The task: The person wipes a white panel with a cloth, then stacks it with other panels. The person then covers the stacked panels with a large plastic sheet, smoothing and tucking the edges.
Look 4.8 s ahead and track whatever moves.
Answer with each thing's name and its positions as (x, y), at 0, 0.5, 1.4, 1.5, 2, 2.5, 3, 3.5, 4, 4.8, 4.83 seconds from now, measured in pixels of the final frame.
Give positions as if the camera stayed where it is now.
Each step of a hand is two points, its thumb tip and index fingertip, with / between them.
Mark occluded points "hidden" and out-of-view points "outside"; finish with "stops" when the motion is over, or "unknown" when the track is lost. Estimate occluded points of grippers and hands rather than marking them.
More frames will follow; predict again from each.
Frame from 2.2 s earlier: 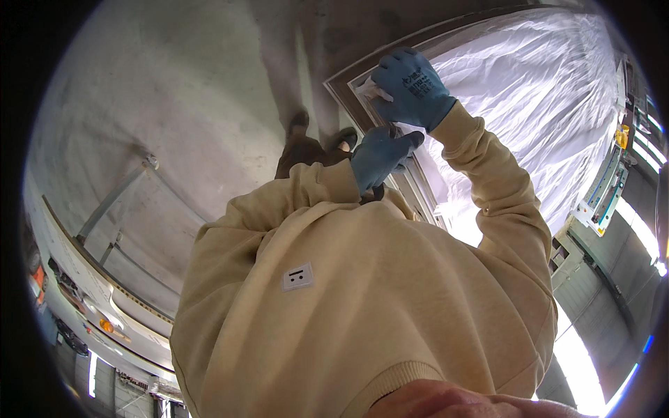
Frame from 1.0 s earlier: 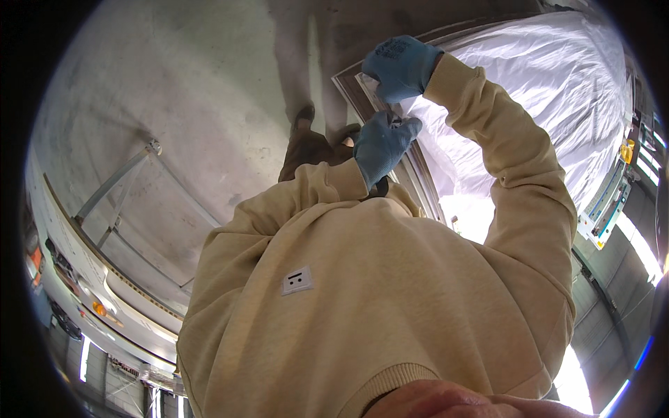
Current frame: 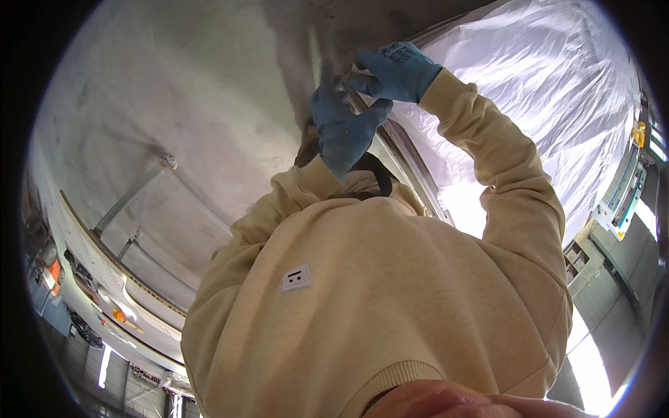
wrinkled translucent plastic sheet: (549, 94) (551, 109) (537, 135) (537, 135) (526, 129) (502, 124) (484, 117) (489, 126) (549, 163) (546, 213) (547, 212)
left hand: (387, 95)/(362, 79) (384, 108)/(382, 115) (360, 181)/(352, 125) (355, 191)/(353, 152) (437, 213)/(461, 205) (449, 225)/(447, 213) (450, 203)/(437, 197) (434, 221)/(439, 202) (451, 251)/(474, 246) (468, 274)/(492, 272) (466, 273)/(491, 271)
right hand: (351, 83)/(362, 68) (353, 88)/(356, 59) (477, 254)/(490, 260) (475, 259)/(487, 263) (484, 266)/(489, 265) (477, 261)/(493, 264) (441, 226)/(467, 217) (466, 241)/(470, 239) (462, 286)/(476, 287) (463, 307)/(469, 301) (461, 300)/(465, 291)

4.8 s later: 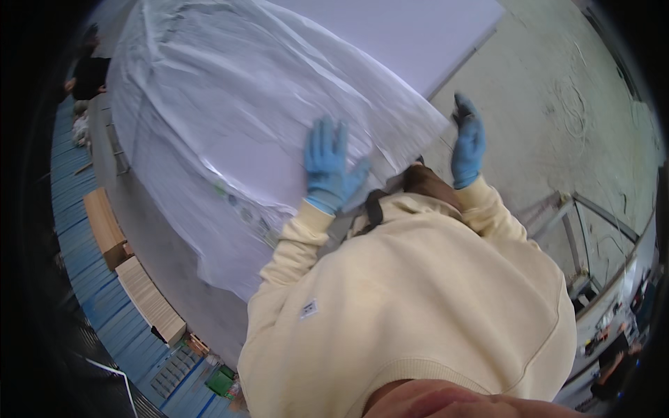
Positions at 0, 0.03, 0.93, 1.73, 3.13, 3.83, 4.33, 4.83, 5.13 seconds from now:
wrinkled translucent plastic sheet: (230, 94) (228, 97) (221, 102) (210, 62) (204, 71) stops
left hand: (365, 160)/(341, 121) (367, 160)/(343, 121) (370, 166)/(342, 129) (371, 170)/(341, 131) (380, 153)/(343, 118) stops
right hand: (445, 135)/(434, 117) (451, 118)/(431, 115) (375, 116)/(368, 99) (420, 71)/(399, 41) (422, 53)/(405, 29) stops

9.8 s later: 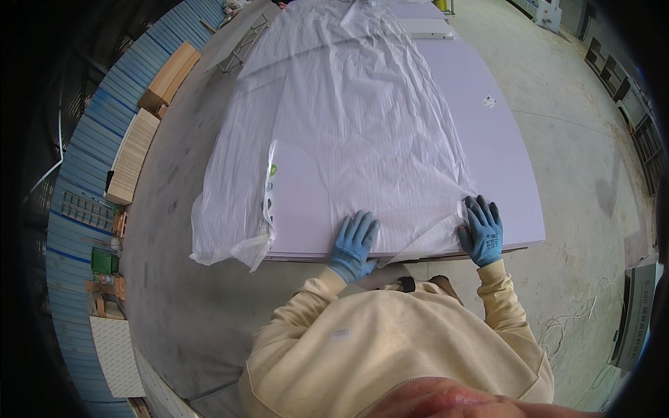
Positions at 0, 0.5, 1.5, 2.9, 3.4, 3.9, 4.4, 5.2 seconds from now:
wrinkled translucent plastic sheet: (341, 104) (341, 104) (341, 104) (341, 104) (341, 104) (341, 104) (376, 153) (388, 153)
large white panel: (384, 120) (384, 120) (384, 120) (415, 160) (418, 153) (414, 158) (413, 167) (413, 170)
left hand: (376, 261)/(376, 221) (376, 262)/(377, 222) (393, 271)/(394, 234) (471, 250)/(466, 222) (471, 250)/(463, 225) (470, 250)/(462, 225) (467, 246)/(462, 219) (461, 247)/(469, 221)

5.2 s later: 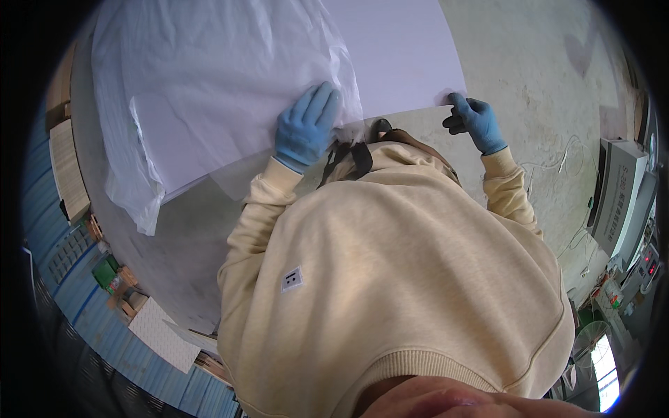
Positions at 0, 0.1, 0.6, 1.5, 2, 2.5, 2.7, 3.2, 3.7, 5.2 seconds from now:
wrinkled translucent plastic sheet: (214, 52) (211, 54) (209, 59) (155, 12) stops
large white panel: (274, 40) (270, 40) (239, 7) stops
large translucent plastic sheet: hidden hidden hidden hidden hidden hidden hidden hidden outside (285, 7)
left hand: (337, 123)/(335, 91) (332, 123)/(328, 87) (330, 135)/(318, 86) (311, 162)/(279, 135) (285, 160)/(268, 141) (234, 104)/(206, 80) (255, 43)/(222, 16) outside (212, 116)/(216, 109) (206, 135)/(214, 125)
right hand: (451, 94)/(448, 109) (446, 94)/(450, 112) (359, 121)/(346, 92) (362, 133)/(350, 107) outside unknown

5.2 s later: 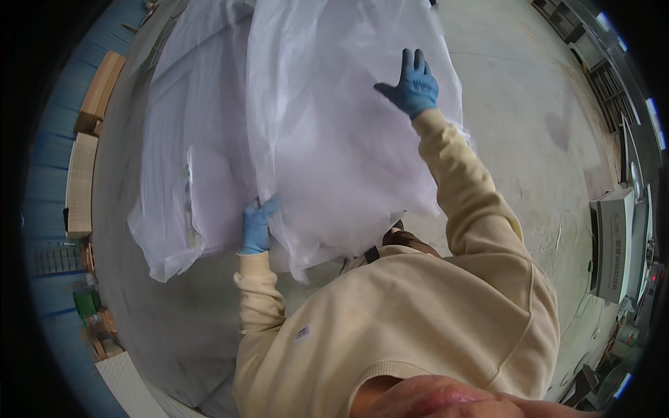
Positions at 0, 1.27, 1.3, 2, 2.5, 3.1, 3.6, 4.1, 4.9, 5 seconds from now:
large translucent plastic sheet: (345, 104) (322, 128) (320, 128) (319, 77) (319, 80) (310, 78) (322, 76) (312, 66) (302, 110) (299, 116)
left hand: (272, 193)/(276, 188) (216, 244)/(219, 247) (216, 245)/(219, 247) (205, 236)/(209, 241) (192, 224)/(196, 233) (203, 216)/(210, 221) (252, 202)/(261, 210) (196, 174)/(206, 170) (169, 229)/(168, 234) (171, 231)/(169, 235)
right hand: (379, 80)/(409, 49) (492, 163)/(491, 168) (491, 164)/(490, 170) (487, 177)/(485, 178) (484, 180)/(483, 183) (497, 186)/(498, 188) (502, 193)/(503, 196) (505, 172)/(502, 177) (475, 173)/(474, 180) (473, 178)/(472, 185)

